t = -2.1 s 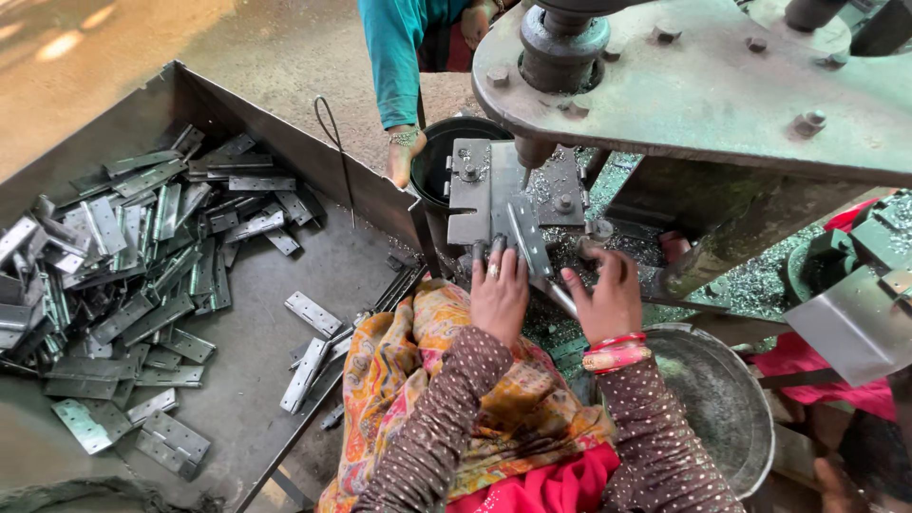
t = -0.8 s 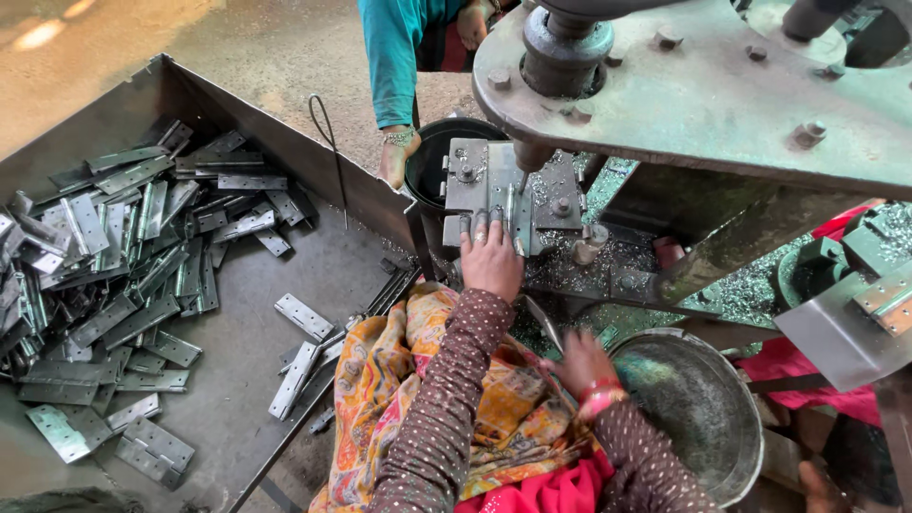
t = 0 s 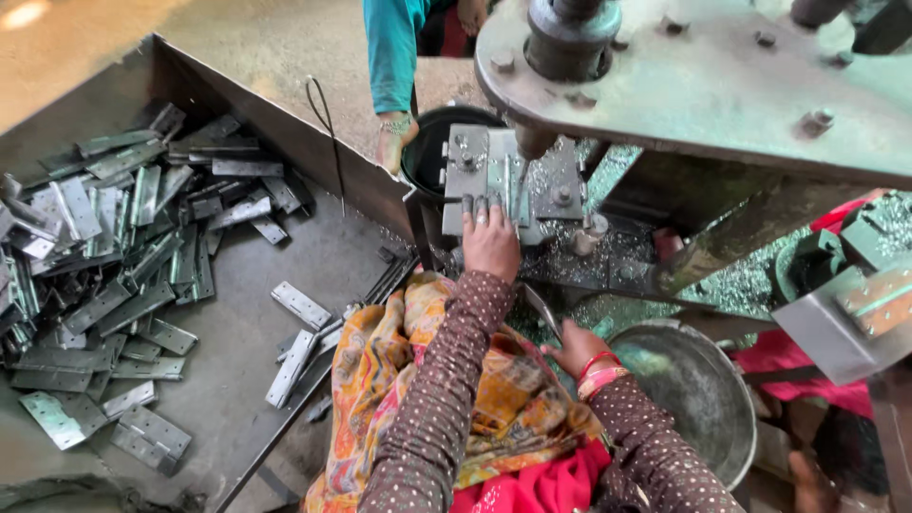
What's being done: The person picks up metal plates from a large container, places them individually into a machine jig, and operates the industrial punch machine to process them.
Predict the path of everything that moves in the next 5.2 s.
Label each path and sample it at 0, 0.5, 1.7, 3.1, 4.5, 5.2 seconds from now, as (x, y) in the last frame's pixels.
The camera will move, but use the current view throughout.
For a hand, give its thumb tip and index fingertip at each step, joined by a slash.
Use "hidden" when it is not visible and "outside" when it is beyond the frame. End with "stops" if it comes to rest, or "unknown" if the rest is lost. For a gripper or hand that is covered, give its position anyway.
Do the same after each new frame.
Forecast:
steel hinge plate: (506, 190) (506, 173) (506, 166) (506, 166) hidden hidden
steel hinge plate: (291, 369) (291, 369) (281, 369) (505, 233) (506, 188) (503, 164)
left hand: (506, 235)/(500, 220) (508, 222)/(504, 210) (296, 377)/(282, 349) (525, 269)/(495, 237) (512, 224)/(505, 210) (504, 208)/(502, 198)
right hand: (541, 346)/(566, 334) (540, 347)/(563, 339) (560, 324)/(586, 330) (541, 327)/(569, 318) (548, 332)/(576, 324) (546, 330)/(575, 325)

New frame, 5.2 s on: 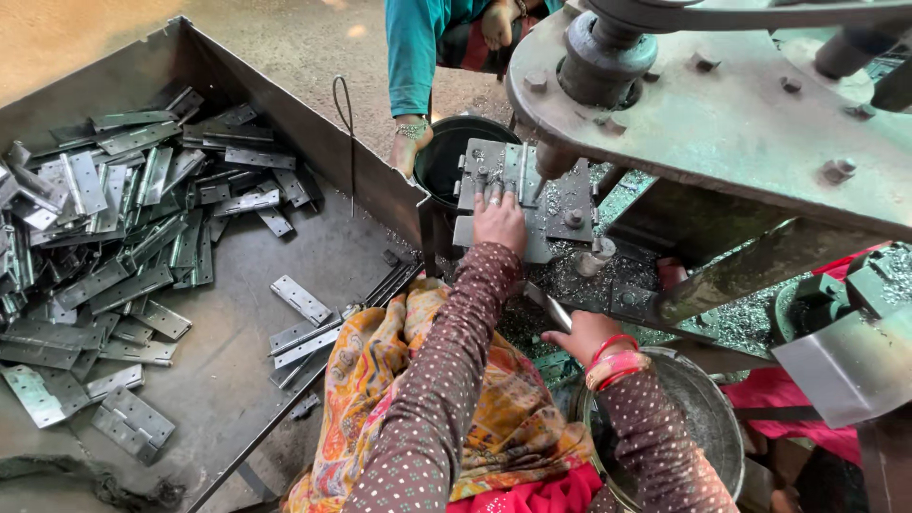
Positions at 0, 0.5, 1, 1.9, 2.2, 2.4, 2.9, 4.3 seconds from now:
steel hinge plate: (522, 177) (518, 186) (555, 270) (525, 226) (525, 214) (523, 209) (519, 207) (524, 170)
metal machine lever handle: (553, 309) (550, 307) (558, 314) (558, 314) (549, 323) (555, 308) (549, 320) (569, 325)
left hand: (515, 218)/(514, 208) (516, 232)/(514, 226) (538, 278)/(533, 272) (524, 254)/(514, 230) (520, 255)/(513, 237) (519, 241)/(513, 225) (517, 243)/(512, 233) (340, 275)/(346, 264)
right hand: (547, 343)/(577, 340) (554, 317)/(580, 306) (585, 286)/(623, 266) (549, 330)/(582, 298) (545, 364)/(570, 347) (551, 347)/(578, 328) (545, 358)/(571, 340) (568, 349)/(597, 354)

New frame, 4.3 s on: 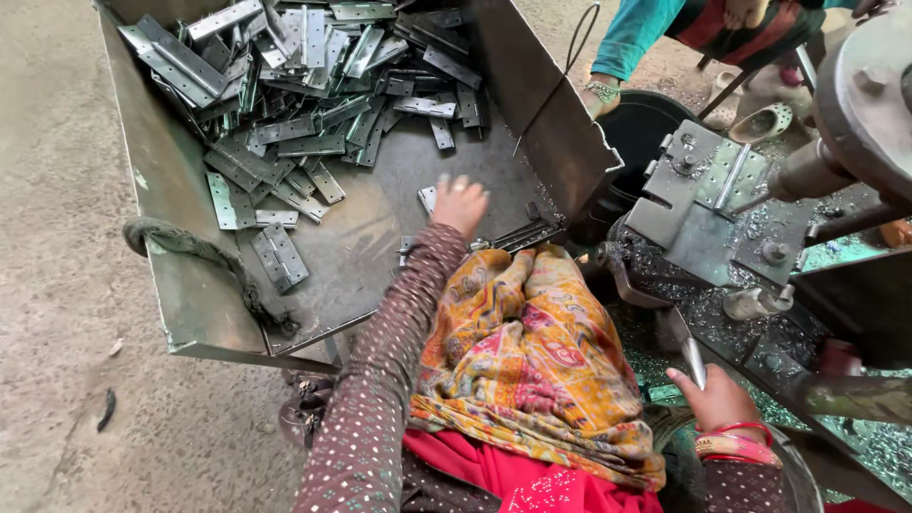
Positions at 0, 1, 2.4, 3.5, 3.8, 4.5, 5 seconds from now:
steel hinge plate: (433, 202) (562, 176) (678, 246) (711, 198) (709, 200) (715, 183) (722, 176)
metal machine lever handle: (687, 346) (676, 344) (677, 329) (686, 320) (665, 335) (675, 323) (676, 336)
left hand: (482, 202)/(490, 195) (543, 202)/(549, 184) (686, 287)/(664, 237) (699, 230)/(692, 208) (683, 238)/(683, 215) (688, 224)/(687, 211) (695, 211)/(692, 201)
right hand: (671, 369)/(698, 388) (657, 365)/(682, 374) (657, 352)/(686, 363) (660, 350)/(688, 361) (644, 365)/(672, 373) (652, 356)/(682, 364) (661, 352)/(686, 361)

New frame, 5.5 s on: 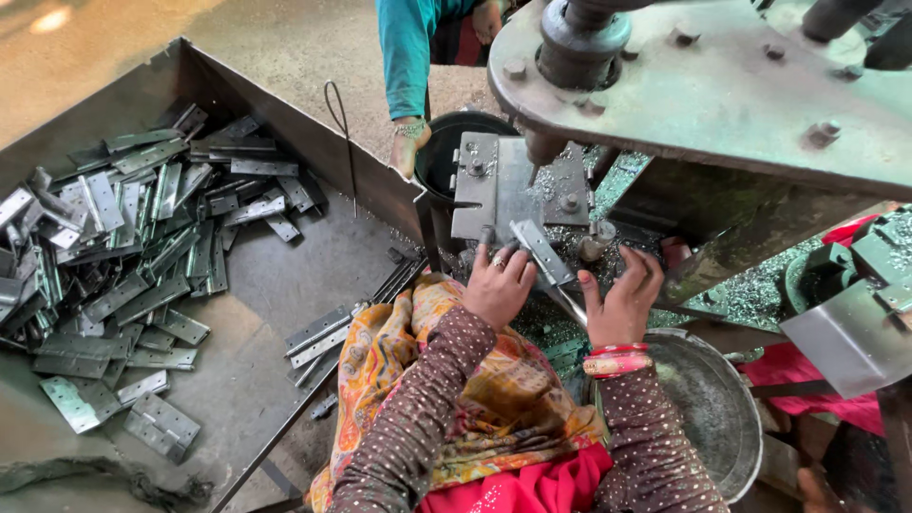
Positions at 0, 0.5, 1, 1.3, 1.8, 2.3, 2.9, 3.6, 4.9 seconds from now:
steel hinge plate: (542, 252) (511, 209) (516, 211) (517, 208) (513, 193) (513, 175) (501, 163) (509, 152) (509, 152)
steel hinge plate: (318, 336) (318, 336) (318, 336) (318, 336) (318, 336) (318, 336) (318, 336) (323, 327) (513, 213)
metal machine lever handle: (567, 302) (567, 302) (567, 302) (547, 314) (545, 317) (544, 316) (546, 318) (552, 304) (551, 296)
left hand: (530, 269)/(527, 261) (532, 237)/(505, 209) (522, 242)/(508, 217) (518, 240)/(508, 221) (516, 229)/(504, 215) (515, 212)/(510, 201) (512, 213)/(510, 209) (325, 352)/(317, 337) (508, 248)/(506, 233)
right hand: (582, 271)/(627, 247) (571, 272)/(617, 248) (546, 318)/(581, 285) (548, 353)/(571, 328) (544, 353)/(570, 345) (543, 347)/(568, 340) (554, 349)/(580, 348) (570, 327)/(597, 336) (545, 323)/(575, 318)

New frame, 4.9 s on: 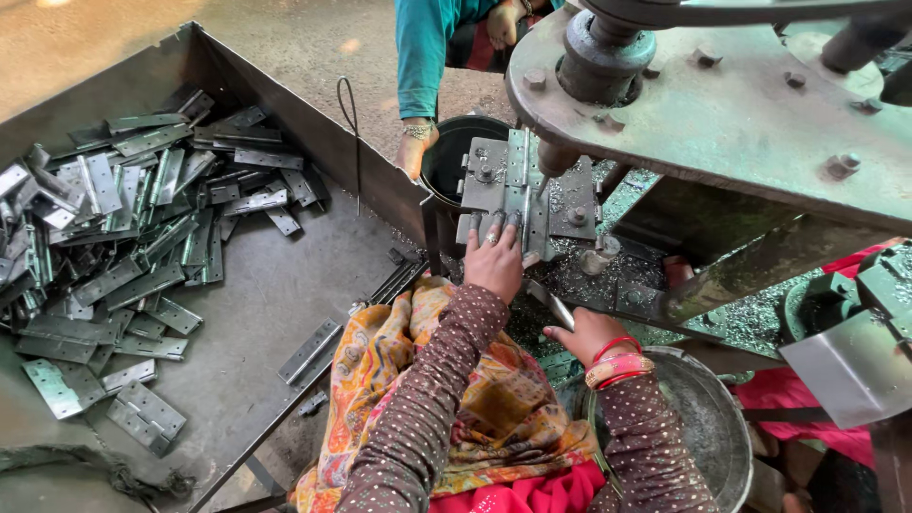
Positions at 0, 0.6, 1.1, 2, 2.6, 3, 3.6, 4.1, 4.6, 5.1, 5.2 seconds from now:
steel hinge plate: (524, 221) (522, 218) (521, 219) (524, 189) (526, 153) (524, 168) (527, 170) (520, 188) (540, 253) (511, 218) (517, 224)
metal machine lever handle: (557, 306) (556, 301) (558, 306) (550, 326) (557, 303) (553, 316) (554, 318) (560, 307) stops
left hand: (516, 255)/(515, 240) (521, 256)/(518, 242) (524, 249)/(517, 239) (533, 223)/(521, 213) (518, 198)/(518, 195) (520, 209)/(517, 212) (516, 207)/(517, 206) (516, 238)/(513, 232) (543, 265)/(531, 263) (518, 232)/(484, 207) (523, 248)/(492, 222)
right hand: (549, 332)/(579, 329) (550, 331)/(578, 323) (553, 334)/(581, 327) (546, 355)/(573, 353) (549, 338)/(576, 335) (551, 347)/(578, 343) (548, 350)/(575, 350) (564, 281)/(598, 261) (584, 277)/(633, 260) (580, 281)/(622, 265) (580, 281)/(620, 266)

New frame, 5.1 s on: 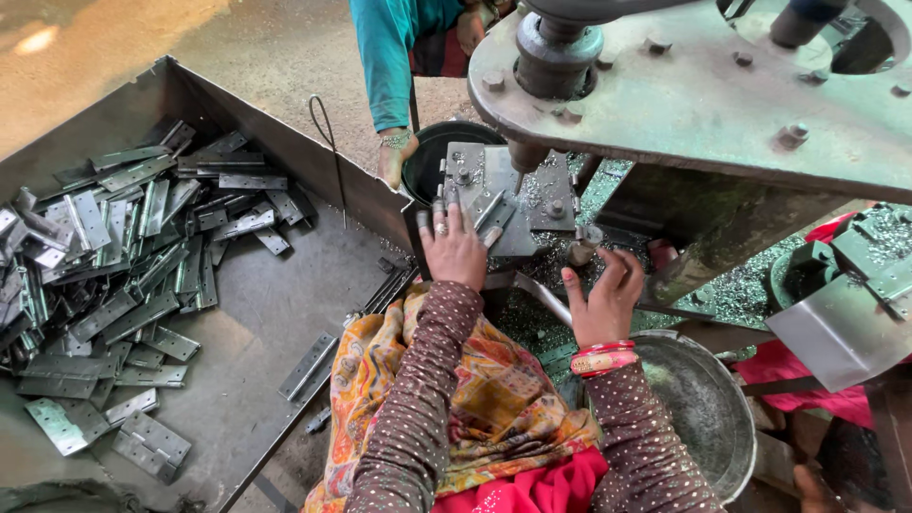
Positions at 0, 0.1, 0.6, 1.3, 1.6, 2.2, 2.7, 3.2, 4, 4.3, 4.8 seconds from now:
steel hinge plate: (492, 219) (498, 224) (502, 221) (503, 200) (503, 186) (504, 174) stops
steel hinge plate: (308, 368) (308, 368) (308, 368) (308, 368) (308, 368) (308, 368) (308, 368) (296, 347) (294, 359) (312, 345) (495, 230)
metal machine lever handle: (550, 301) (550, 301) (541, 326) (542, 323) (546, 297) (552, 306) (562, 304) (556, 307) (564, 307) (555, 306) (548, 312)
left hand: (500, 233)/(465, 210) (507, 247)/(474, 225) (507, 242)/(495, 230) (510, 234)/(498, 226) (504, 226)/(500, 217) (503, 217)/(500, 209) (428, 273)/(421, 255) (294, 342)/(289, 342) (285, 339)/(276, 335) (315, 326)/(315, 313) (506, 251)/(484, 225)
right hand: (564, 274)/(602, 255) (563, 275)/(601, 256) (538, 349)/(563, 326) (541, 353)/(567, 347) (543, 332)/(569, 321) (548, 339)/(577, 331) (564, 331)/(593, 338) (561, 334)/(590, 342) (563, 332)/(593, 335) (555, 333)/(583, 333) (544, 336)/(574, 334)

